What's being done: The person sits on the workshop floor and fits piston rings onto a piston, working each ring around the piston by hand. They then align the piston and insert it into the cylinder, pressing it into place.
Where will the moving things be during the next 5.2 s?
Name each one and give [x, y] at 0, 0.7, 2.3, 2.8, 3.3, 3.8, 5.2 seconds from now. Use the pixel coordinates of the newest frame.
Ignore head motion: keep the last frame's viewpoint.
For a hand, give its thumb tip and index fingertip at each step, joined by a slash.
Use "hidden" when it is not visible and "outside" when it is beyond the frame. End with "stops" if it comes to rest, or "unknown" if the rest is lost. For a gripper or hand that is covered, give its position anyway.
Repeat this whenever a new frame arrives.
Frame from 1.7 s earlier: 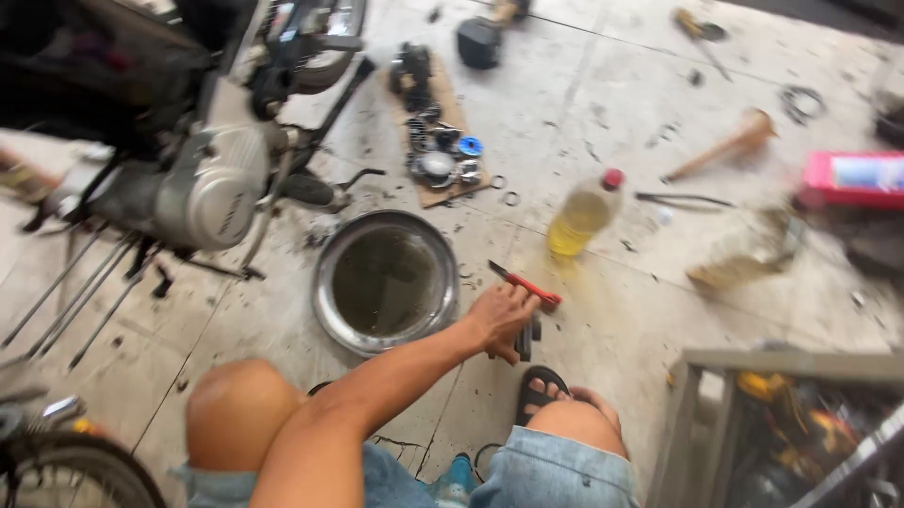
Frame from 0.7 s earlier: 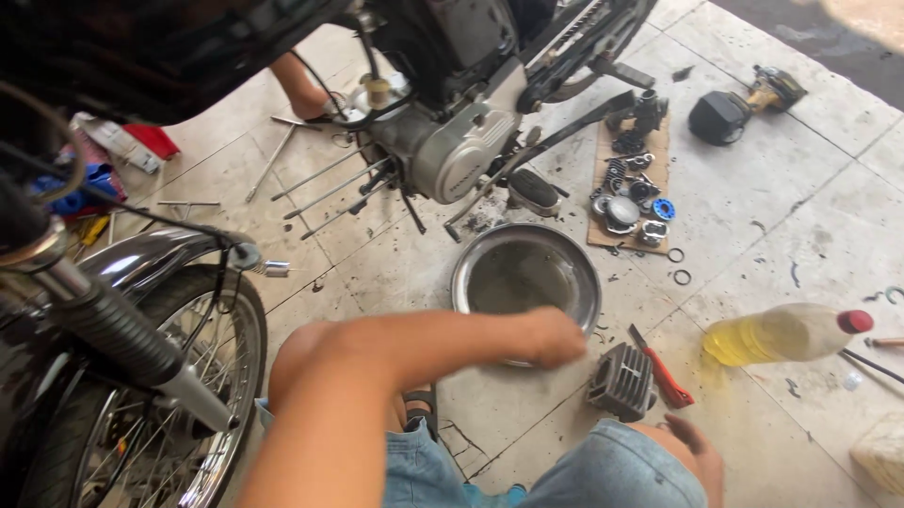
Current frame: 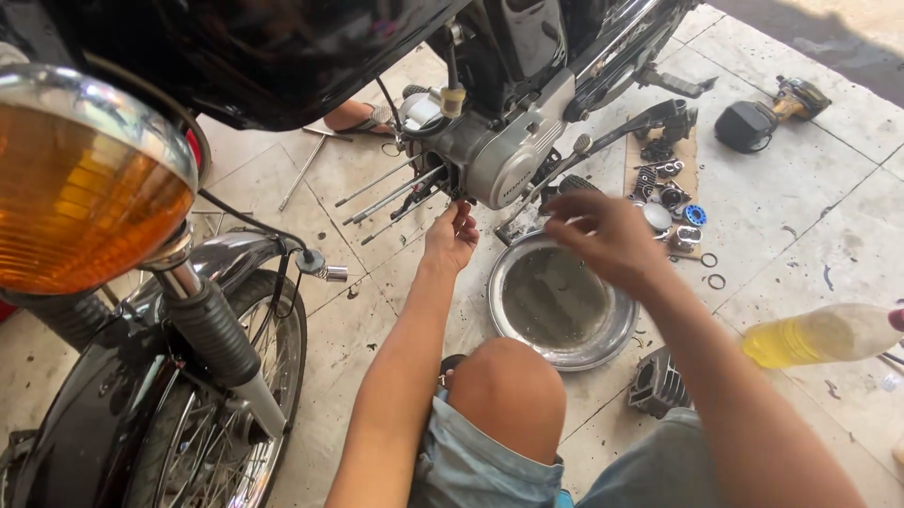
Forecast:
red utility knife: hidden hidden [736, 353] [633, 317] [571, 337] [563, 340] [602, 386]
dark timing chain: [458, 202] [457, 199] [467, 220] stops
left hand: [454, 201]/[461, 201] [452, 196]/[456, 200] [382, 425]/[389, 431] [625, 314]/[630, 266] [508, 313]/[506, 273] [508, 313]/[504, 274] [511, 286]/[510, 251]
right hand: [550, 232]/[553, 208] [554, 284]/[551, 269] [739, 376]/[740, 358] [645, 334]/[641, 322] [573, 345]/[580, 363] [569, 344]/[576, 360] [625, 397]/[595, 374]

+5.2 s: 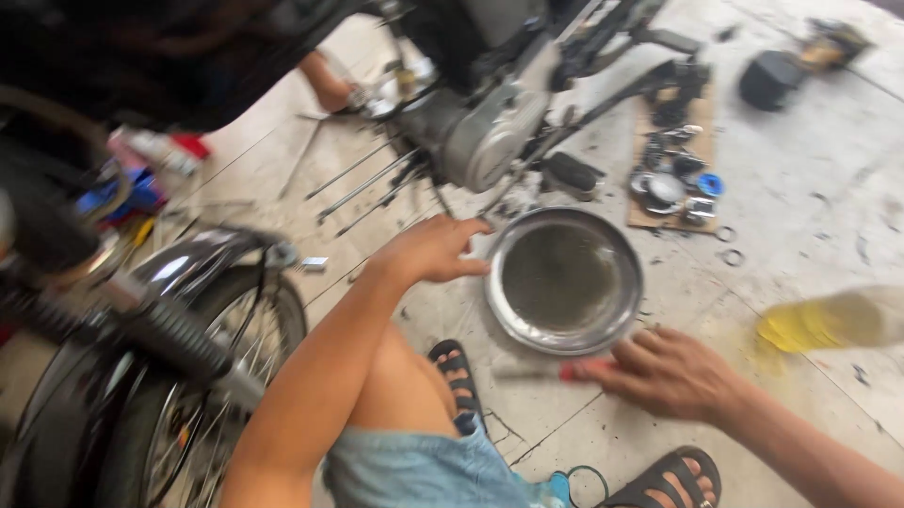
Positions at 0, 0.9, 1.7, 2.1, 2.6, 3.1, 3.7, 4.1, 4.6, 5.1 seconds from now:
red utility knife: [572, 371] [478, 498] [547, 332] [536, 318] [533, 248] [543, 199] [552, 184] [549, 181] [532, 175] [528, 174]
dark timing chain: [442, 202] [442, 202] [442, 202] [442, 202] [442, 202] [442, 202] [445, 156] [476, 165] [510, 174] [497, 175]
left hand: [484, 269]/[485, 233] [497, 242]/[493, 215] [403, 274]/[396, 252] [460, 320]/[465, 309] [382, 236]/[387, 231] [476, 202]/[451, 192] [445, 167]/[437, 170] [494, 162]/[499, 170] [526, 169]/[535, 180] [523, 173]/[518, 176]
right hand: [602, 381]/[570, 358] outside/[490, 485] [565, 332]/[590, 339] [551, 323]/[577, 334] [553, 257]/[556, 257] [546, 191]/[547, 202] [563, 201]/[544, 169] [546, 193]/[554, 171] [525, 177]/[536, 171] [526, 181]/[530, 172]

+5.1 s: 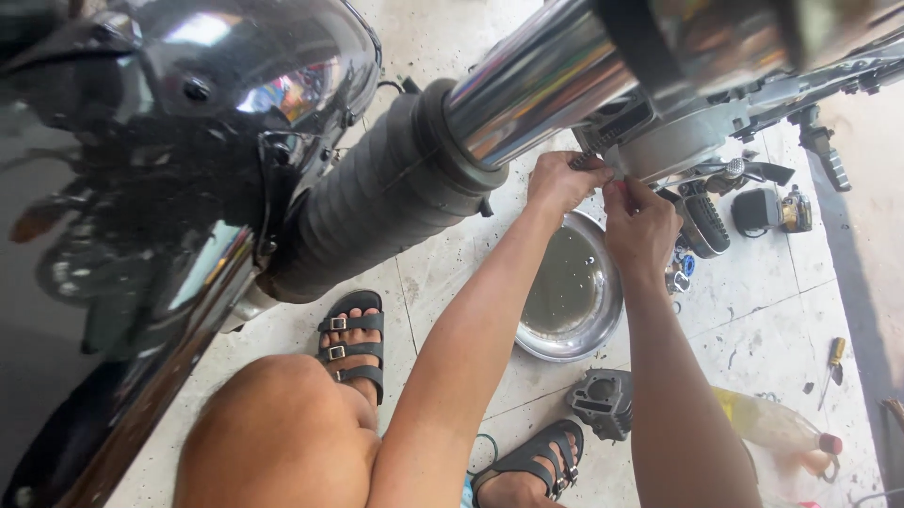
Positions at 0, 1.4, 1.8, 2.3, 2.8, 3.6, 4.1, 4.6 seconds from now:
red utility knife: [621, 183] [609, 190] [607, 224] [603, 225] [594, 198] [612, 173] [623, 172] [614, 171]
dark timing chain: [586, 155] [601, 126] [592, 120] [562, 149] [565, 138] [586, 89] hidden hidden
left hand: [611, 176]/[598, 170] [605, 143]/[595, 155] [604, 130]/[595, 147] [556, 175]/[549, 176] [565, 146]/[558, 133] [564, 73]/[553, 74] [599, 62]/[589, 66] [610, 60]/[590, 61]
right hand: [617, 189]/[622, 182] [603, 192]/[607, 184] [605, 221]/[606, 219] [600, 221]/[604, 217] [581, 204]/[602, 183] [595, 188]/[601, 162] [599, 180]/[602, 154] [590, 188]/[590, 163]

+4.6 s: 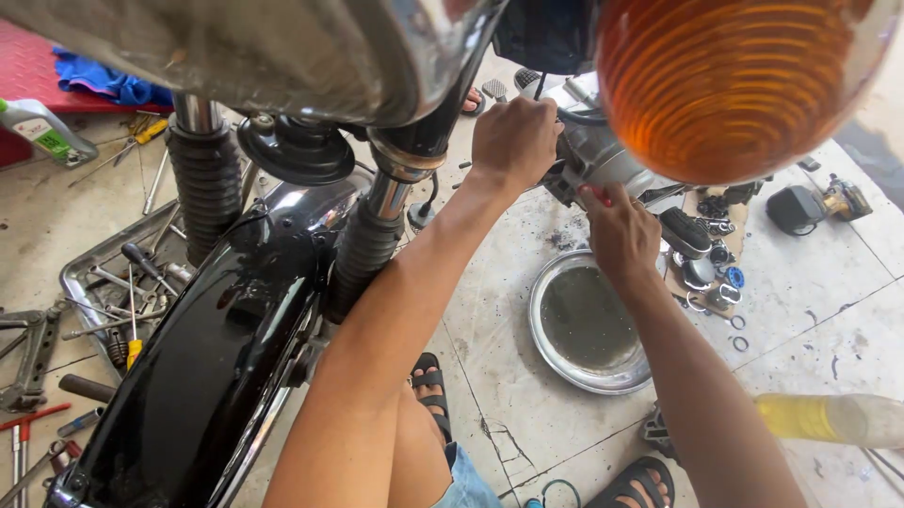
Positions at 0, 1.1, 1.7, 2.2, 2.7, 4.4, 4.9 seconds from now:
red utility knife: [599, 196] [609, 333] [773, 480] [693, 480] [702, 482] stops
metal piston: [725, 296] [725, 296] [725, 296] [725, 296] [725, 296] [709, 273] [755, 310]
left hand: [553, 122]/[541, 127] [522, 186]/[512, 148] [446, 380]/[485, 314] unknown
right hand: [592, 217]/[583, 198] [610, 335]/[613, 344] [762, 501]/[755, 490] [691, 491]/[705, 484] [676, 411]/[679, 397] [686, 304]/[700, 270] [733, 341]/[736, 320]

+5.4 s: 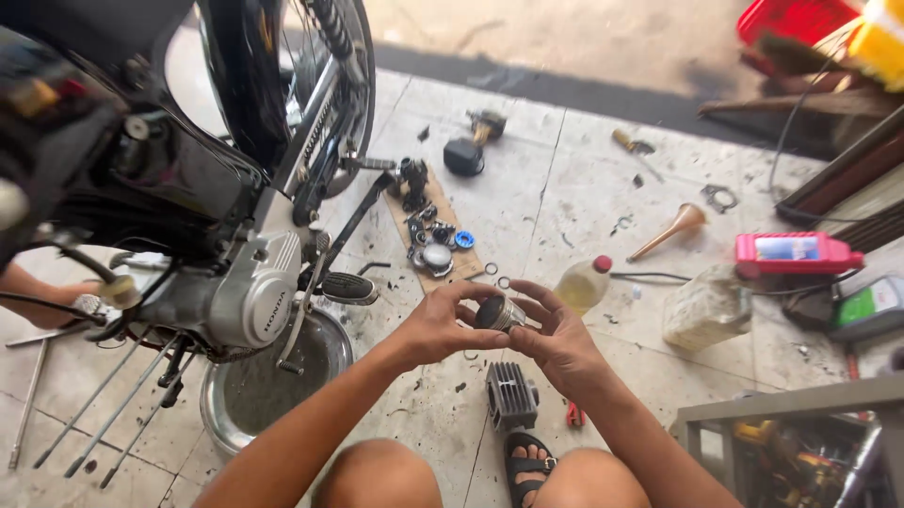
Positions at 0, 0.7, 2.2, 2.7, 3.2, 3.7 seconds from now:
metal piston: [499, 315] [432, 266] [474, 325] [483, 332] [477, 347] [477, 351]
green-handled screwdriver: hidden hidden [569, 369] [566, 362] [557, 357] [549, 356]
left hand: [504, 347]/[498, 295] [375, 295]/[370, 210] [456, 308]/[473, 261] [457, 312]/[474, 264] [456, 315]/[479, 271] [462, 308]/[463, 273]
right hand: [512, 334]/[516, 282] [589, 439]/[599, 418] [562, 398]/[578, 367] [571, 385]/[579, 367] [566, 379]/[575, 361] [556, 386]/[564, 360]

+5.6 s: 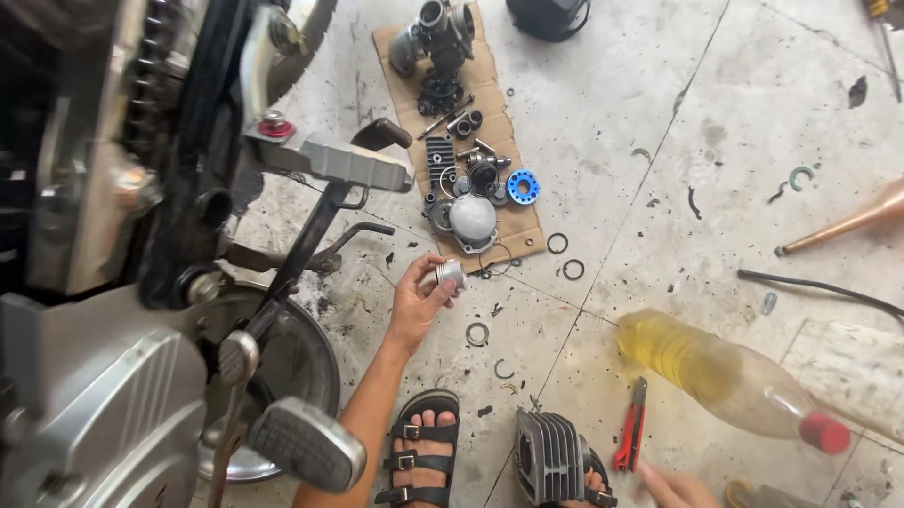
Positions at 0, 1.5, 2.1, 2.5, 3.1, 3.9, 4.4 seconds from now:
metal piston: [448, 277] [456, 287] hidden hidden hidden [494, 295] [530, 312]
thin piston ring: hidden hidden [489, 184] [501, 188] [510, 191] [541, 272] [542, 291]
left hand: [453, 286]/[444, 262] [480, 283]/[457, 261] [456, 253]/[456, 256] [420, 214]/[430, 226] [480, 225]/[480, 205] [514, 310]/[484, 267] [540, 329]/[523, 291]
right hand: [618, 457]/[613, 475] [508, 186]/[508, 186] [502, 193]/[505, 190] [522, 190]/[523, 188] [531, 193]/[530, 190] [564, 275]/[560, 269] [571, 303]/[553, 302]

